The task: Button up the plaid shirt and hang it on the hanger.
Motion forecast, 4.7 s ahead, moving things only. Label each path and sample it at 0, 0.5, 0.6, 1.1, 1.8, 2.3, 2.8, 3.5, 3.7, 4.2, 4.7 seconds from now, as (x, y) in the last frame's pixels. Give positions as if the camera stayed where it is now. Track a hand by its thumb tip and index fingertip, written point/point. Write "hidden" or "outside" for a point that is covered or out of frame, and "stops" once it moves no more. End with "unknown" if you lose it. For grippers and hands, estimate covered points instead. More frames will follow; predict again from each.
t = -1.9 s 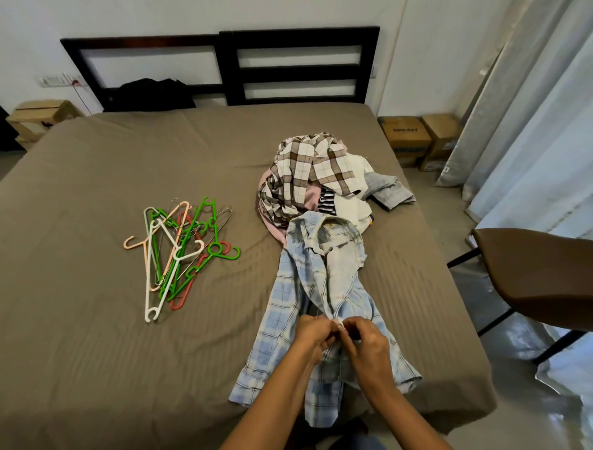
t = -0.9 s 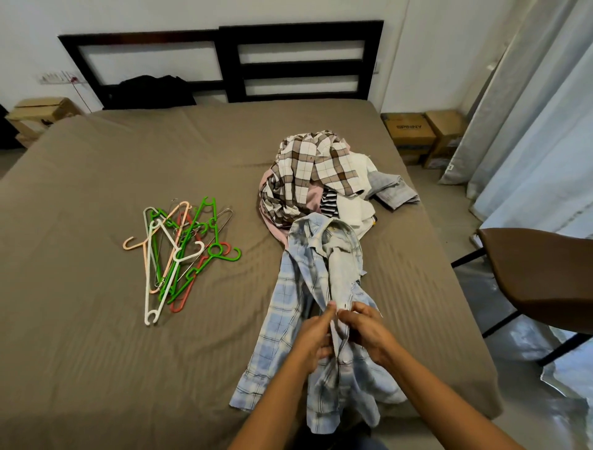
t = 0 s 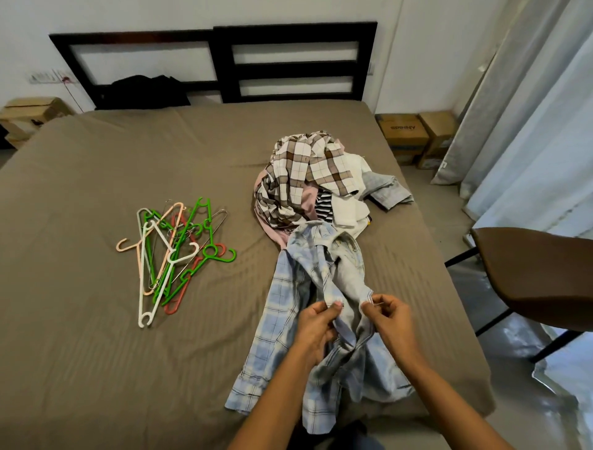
light blue plaid shirt: (329, 320) (331, 329) (331, 329) (333, 335) (335, 335) (337, 338) (325, 319) (334, 343) (339, 341) (336, 345) (337, 348)
left hand: (342, 306)/(345, 306) (348, 310)/(346, 317) (349, 313)/(348, 318) (351, 315)/(339, 324) (344, 323)/(342, 328) (345, 323)/(344, 329) (338, 325)/(328, 324) (344, 313)/(336, 326) (338, 326)/(339, 329) (334, 317)/(340, 315) (334, 308)/(338, 306)
right hand: (362, 304)/(362, 308) (351, 311)/(349, 314) (353, 312)/(350, 315) (352, 321)/(352, 318) (348, 329)/(347, 328) (350, 331)/(347, 335) (352, 329)/(349, 335) (340, 332)/(349, 342) (347, 334)/(350, 345) (357, 334)/(355, 326) (378, 316)/(378, 318)

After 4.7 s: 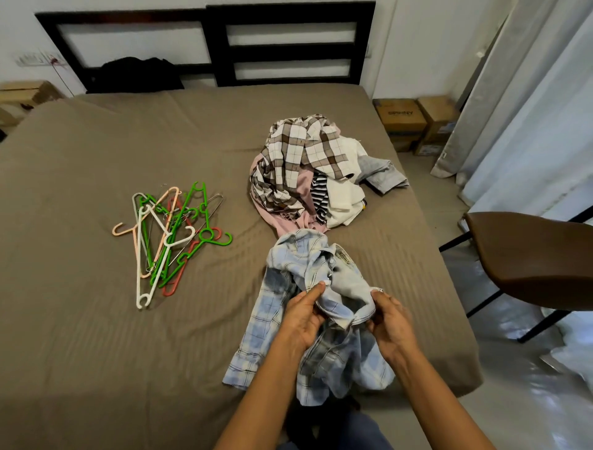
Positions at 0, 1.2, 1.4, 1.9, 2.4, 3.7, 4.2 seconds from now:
light blue plaid shirt: (329, 322) (333, 328) (332, 328) (331, 330) (330, 331) (322, 332) (324, 331)
left hand: (327, 285)/(330, 283) (345, 290)/(329, 303) (346, 290)/(335, 305) (340, 291)/(328, 307) (342, 296)/(326, 307) (329, 304)/(336, 307) (326, 310)/(337, 304)
right hand: (369, 292)/(369, 293) (351, 296)/(351, 290) (354, 295)/(353, 290) (347, 302)/(343, 300) (351, 302)/(345, 303) (342, 291)/(342, 288) (341, 300)/(346, 297)

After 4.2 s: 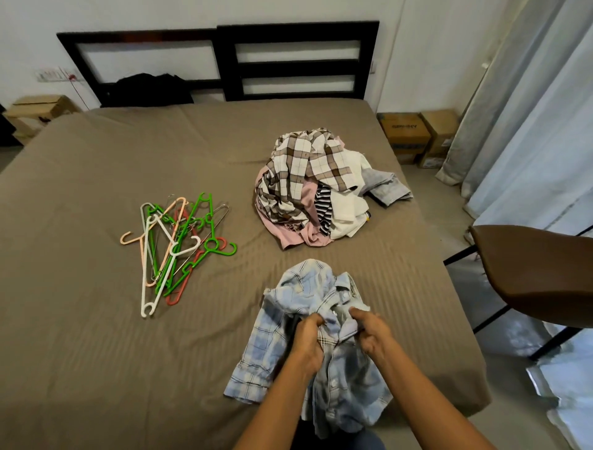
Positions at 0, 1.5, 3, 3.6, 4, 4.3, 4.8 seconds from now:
light blue plaid shirt: (326, 343) (333, 346) (327, 348) (339, 352) (338, 353) (341, 352) (338, 349)
left hand: (328, 322)/(339, 316) (341, 311)/(337, 299) (342, 315)/(336, 310) (343, 304)/(344, 319) (340, 310)/(343, 324) (333, 313)/(338, 314) (342, 308)/(345, 320)
right hand: (344, 312)/(349, 309) (354, 316)/(354, 302) (345, 316)/(353, 308) (344, 314)/(354, 315) (343, 330)/(358, 317) (340, 326)/(350, 314) (342, 330)/(354, 321)

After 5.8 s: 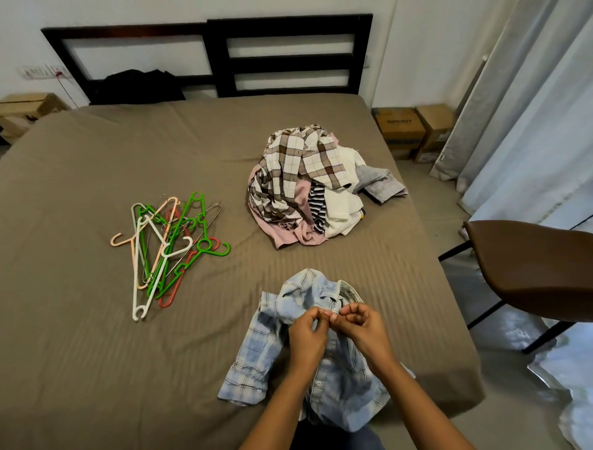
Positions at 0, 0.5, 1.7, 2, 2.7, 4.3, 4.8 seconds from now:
light blue plaid shirt: (331, 353) (330, 355) (364, 369) (364, 327) (335, 323) (306, 263) (310, 288)
white plastic hanger: (151, 258) (151, 258) (151, 258) (151, 258) (151, 258) (165, 228) (265, 212)
left hand: (326, 312)/(331, 318) (338, 327)/(333, 334) (327, 348)/(321, 351) (328, 249)/(334, 250) (302, 267)/(292, 273) (182, 227)/(182, 226) (296, 206)/(293, 201)

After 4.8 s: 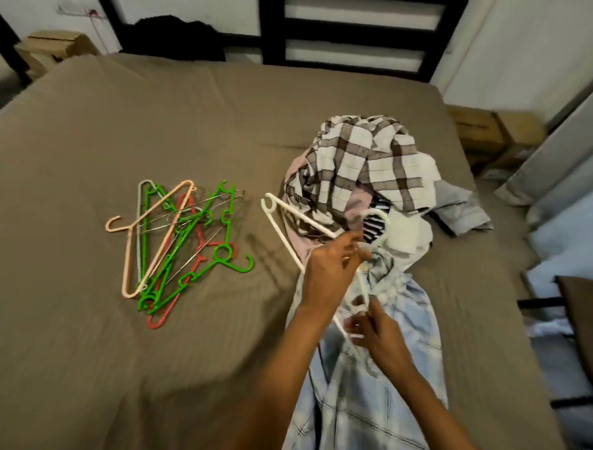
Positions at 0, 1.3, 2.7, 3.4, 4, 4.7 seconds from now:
light blue plaid shirt: (361, 376) (362, 347) (331, 372) (369, 393) outside (368, 388)
white plastic hanger: (324, 264) (378, 284) (303, 295) (352, 306) (354, 359) (363, 290)
left hand: (365, 246)/(358, 234) (314, 252)/(309, 256) (296, 281)/(284, 287) (350, 288)/(334, 289) (341, 341)/(341, 332) (358, 273)/(352, 270)
right hand: (358, 312)/(352, 306) (418, 284)/(408, 283) (353, 304)/(356, 302) (473, 329)/(478, 311) (485, 421)/(476, 406) (403, 305)/(418, 295)

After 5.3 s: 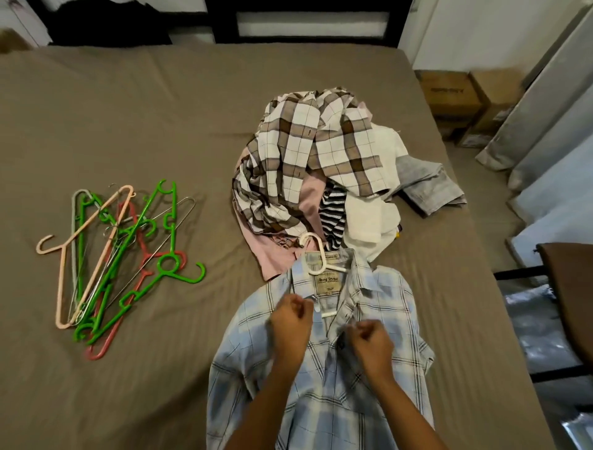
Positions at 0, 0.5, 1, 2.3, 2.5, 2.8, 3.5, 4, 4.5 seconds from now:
light blue plaid shirt: (324, 366) (327, 363) (324, 369) (325, 376) (324, 374) (328, 361) (344, 363) hidden hidden
white plastic hanger: (326, 281) (326, 281) (326, 281) (326, 281) (326, 281) (325, 277) (337, 243) hidden hidden
left hand: (308, 299)/(304, 303) (321, 308)/(313, 306) (326, 310)/(324, 309) (320, 318)/(327, 319) (323, 311)/(326, 315) (278, 285)/(275, 290) (278, 258)/(288, 247) unknown
right hand: (348, 326)/(359, 326) (336, 313)/(340, 318) (333, 313)/(331, 311) (325, 320)/(329, 324) (329, 322)/(328, 321) (394, 294)/(389, 288) (453, 265)/(446, 241) unknown

